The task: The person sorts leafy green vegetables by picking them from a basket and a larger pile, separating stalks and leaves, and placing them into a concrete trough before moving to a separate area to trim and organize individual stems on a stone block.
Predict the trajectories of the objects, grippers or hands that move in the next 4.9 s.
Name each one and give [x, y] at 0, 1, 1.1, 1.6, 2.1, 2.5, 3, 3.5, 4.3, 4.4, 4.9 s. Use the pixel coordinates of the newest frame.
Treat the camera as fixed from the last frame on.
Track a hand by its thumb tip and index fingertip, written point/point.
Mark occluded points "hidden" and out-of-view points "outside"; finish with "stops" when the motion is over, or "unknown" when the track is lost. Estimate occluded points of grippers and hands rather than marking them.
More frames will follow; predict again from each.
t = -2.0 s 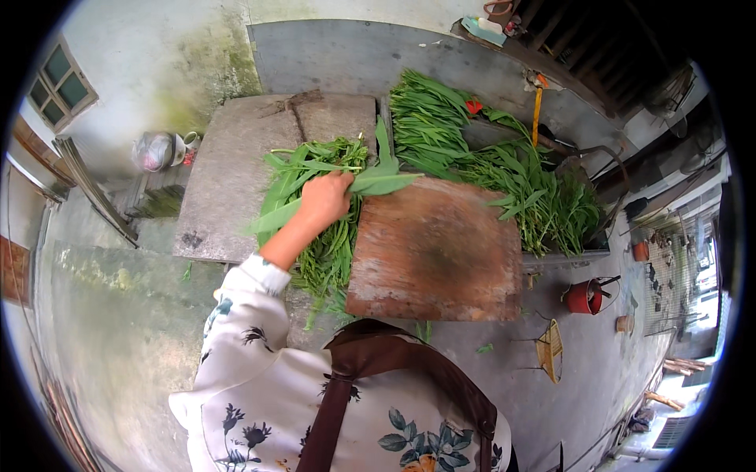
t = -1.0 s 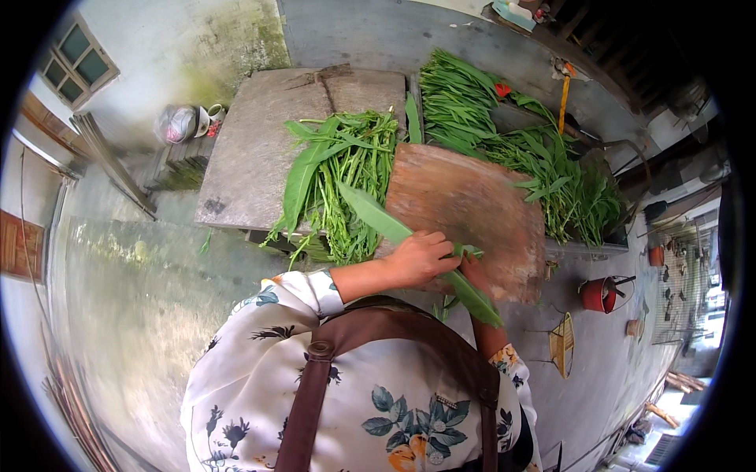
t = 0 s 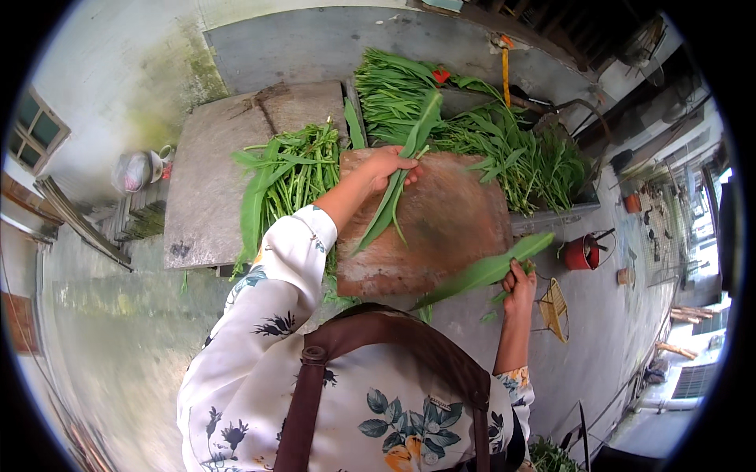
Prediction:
long broad green leaf: [487, 270] [490, 274] [490, 273] [493, 289] [521, 324] [517, 417] outside outside hidden hidden hidden
bunch of long green leaves: [404, 168] [256, 191] [253, 192] [212, 178] [516, 324] [515, 415] outside outside hidden hidden hidden
curved broad green leaf: [253, 205] [250, 214] [250, 212] [214, 209] [542, 363] [528, 459] outside outside hidden hidden hidden
thin curved green stem: [396, 215] [394, 185] [394, 185] [394, 185] [394, 185] hidden hidden hidden hidden hidden hidden
left hand: [416, 162]/[419, 160] [259, 181]/[249, 176] [251, 181]/[244, 177] [207, 169]/[205, 162] [521, 328]/[526, 314] [511, 420]/[521, 415] outside [504, 401]/[513, 396] [461, 461]/[464, 451] [448, 464]/[451, 454] [421, 456]/[422, 446]
right hand: [514, 261]/[520, 260] [522, 263]/[527, 265] [519, 260]/[525, 262] [517, 277]/[523, 277] [528, 329]/[534, 322] [522, 440]/[519, 434] outside outside outside outside outside/[472, 470]

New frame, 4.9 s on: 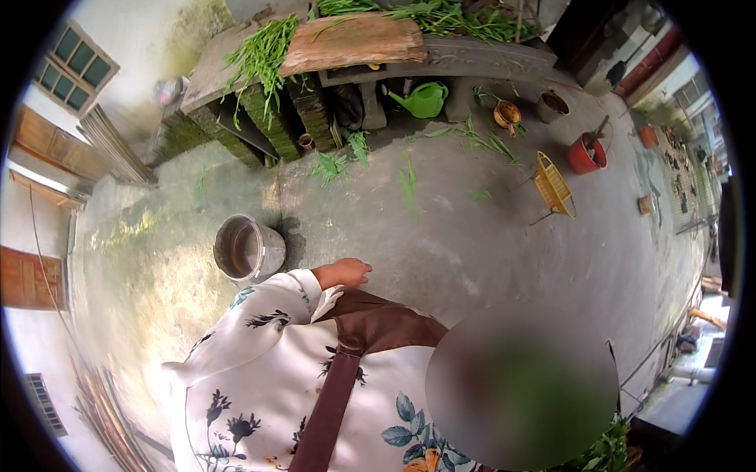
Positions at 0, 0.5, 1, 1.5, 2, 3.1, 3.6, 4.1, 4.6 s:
left hand: [364, 282]/[368, 272] [301, 224]/[300, 218] [284, 284]/[284, 281] [303, 338]/[306, 337] [292, 411]/[295, 408] [200, 396]/[203, 395] [125, 327]/[127, 326] [137, 244]/[140, 241] [158, 193]/[160, 193]
right hand: [451, 357]/[452, 356] [422, 283]/[425, 284] [381, 202]/[384, 202] [324, 204]/[327, 201] [238, 292]/[240, 287] [160, 311]/[163, 306] [151, 294]/[154, 291] [147, 246]/[151, 245] [143, 232]/[147, 235]

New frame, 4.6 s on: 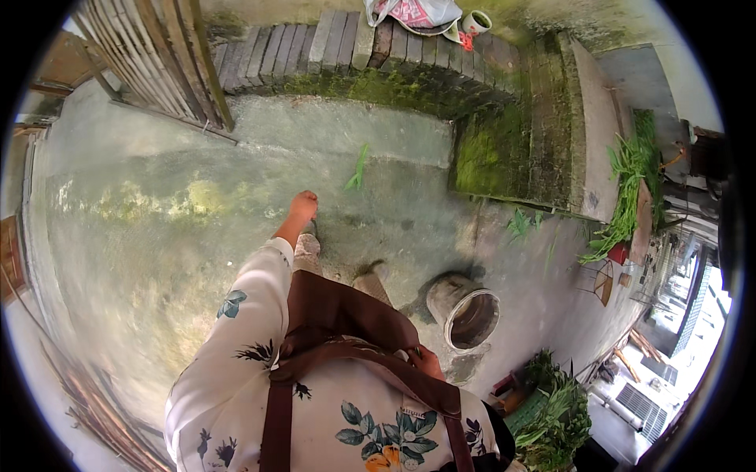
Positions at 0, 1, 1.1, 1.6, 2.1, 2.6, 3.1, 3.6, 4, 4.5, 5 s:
small leafy green sprig: [358, 169] [362, 162] [360, 162] [390, 191] [512, 290] [559, 390] [506, 453] outside [492, 460] [526, 441] [563, 423]
left hand: [314, 202]/[317, 200] [356, 184]/[348, 178] [354, 184]/[347, 178] [380, 204]/[379, 200] [462, 317]/[470, 313] [509, 312]/[511, 309] [483, 422]/[488, 417] [456, 371]/[457, 369] [458, 344]/[457, 343] [515, 350]/[514, 350] [528, 354]/[527, 352]
right hand: [410, 352]/[408, 350] [447, 324]/[444, 319] [450, 322]/[448, 318] [451, 315]/[447, 309] [504, 294]/[487, 291] [543, 368]/[536, 362] [495, 430]/[492, 423] [448, 461]/[451, 457] [475, 446]/[473, 445] [509, 433]/[507, 431] [549, 416]/[547, 415]

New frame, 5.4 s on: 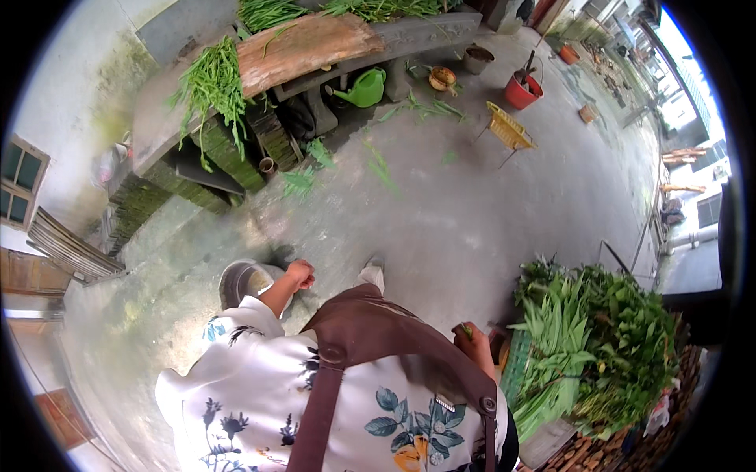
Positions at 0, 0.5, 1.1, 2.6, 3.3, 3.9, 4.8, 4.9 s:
small leafy green sprig: [465, 332] [508, 246] [517, 136] [332, 60] [261, 72] hidden hidden hidden
leafy green stalk: hidden hidden hidden [181, 84] [189, 44] [210, 36] [211, 45] [212, 45]
left hand: [312, 270]/[313, 269] [381, 202]/[380, 203] [384, 152]/[383, 153] [196, 77]/[197, 76] [200, 62]/[199, 60] [202, 65]/[205, 64] [209, 71]/[213, 68] [209, 71]/[213, 68]
right hand: [457, 330]/[455, 332] [501, 246]/[497, 250] [512, 136]/[511, 142] [326, 64]/[329, 69] [255, 75]/[259, 80] [205, 52]/[208, 53] [216, 64]/[211, 57] [216, 65]/[211, 58]

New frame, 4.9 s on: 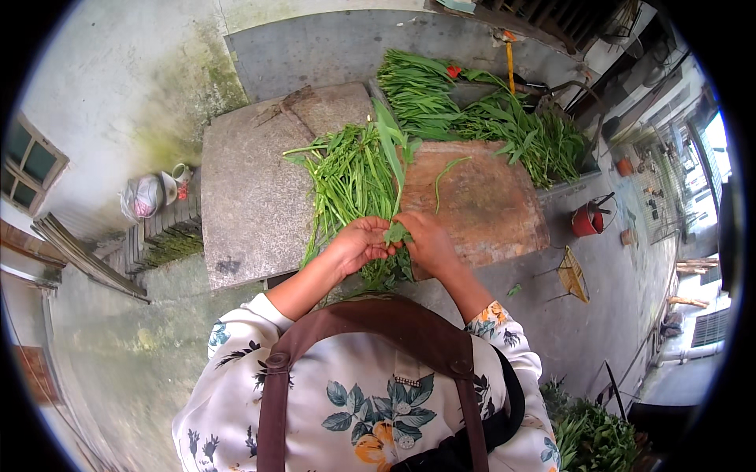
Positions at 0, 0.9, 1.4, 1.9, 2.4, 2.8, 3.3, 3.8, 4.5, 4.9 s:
leafy green stalk: [398, 183] [413, 171] [407, 176] [414, 178] [419, 190] [415, 199] [377, 183] hidden hidden hidden
handful of plucked green leaves: [397, 234] [424, 190] [396, 218] [438, 197] [425, 201] [401, 226] [431, 210] [394, 250] [443, 271] [459, 271]
left hand: [388, 235]/[393, 229] [383, 241]/[379, 236] [389, 219]/[390, 218] [384, 213]/[388, 218] [384, 216]/[392, 215] [394, 210]/[395, 209] [361, 202]/[359, 199] [378, 241]/[377, 235] [303, 182]/[307, 181] [327, 158]/[309, 169]
right hand: [405, 235]/[400, 217] [431, 200]/[429, 186] [401, 225]/[403, 219] [444, 185]/[447, 170] [433, 203]/[431, 187] [400, 221]/[401, 212] [424, 221]/[420, 203] [398, 249]/[398, 239] [438, 249]/[437, 251] [455, 252]/[454, 252]

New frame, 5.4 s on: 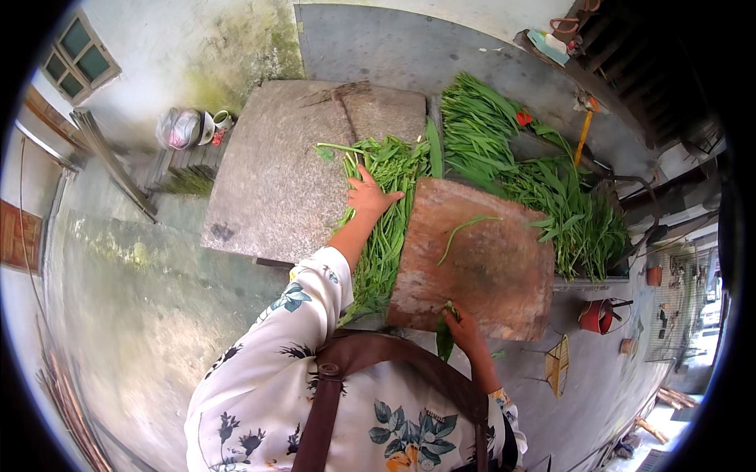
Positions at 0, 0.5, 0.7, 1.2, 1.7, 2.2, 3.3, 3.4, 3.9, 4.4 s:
handful of plucked green leaves: [445, 332] [443, 333] [432, 332] [424, 329] [407, 323] [409, 331] [422, 346] [418, 337] [406, 323] [406, 319]
large bunch of green stalks: [382, 212] [377, 209] [376, 209] [327, 178] [270, 141] [284, 181] [271, 179] stops
small handful of green stalks: hidden hidden hidden hidden hidden [380, 160] [385, 120] [352, 86] [298, 180] [292, 186]
left hand: [399, 196]/[356, 165] [387, 192]/[351, 168] [392, 196]/[355, 168] [348, 165]/[347, 165] [288, 148]/[295, 130] [297, 194]/[304, 157] [387, 122]/[386, 123] [358, 94]/[359, 95] [312, 178]/[315, 162] [307, 213]/[309, 166]
right hand: [445, 313]/[446, 308] [444, 313]/[445, 309] [432, 313]/[434, 310] [426, 311]/[428, 308] [409, 301]/[414, 299] [413, 310]/[417, 307] [430, 329]/[431, 329] [425, 319]/[428, 317] [409, 302]/[416, 295] [407, 299]/[413, 294]

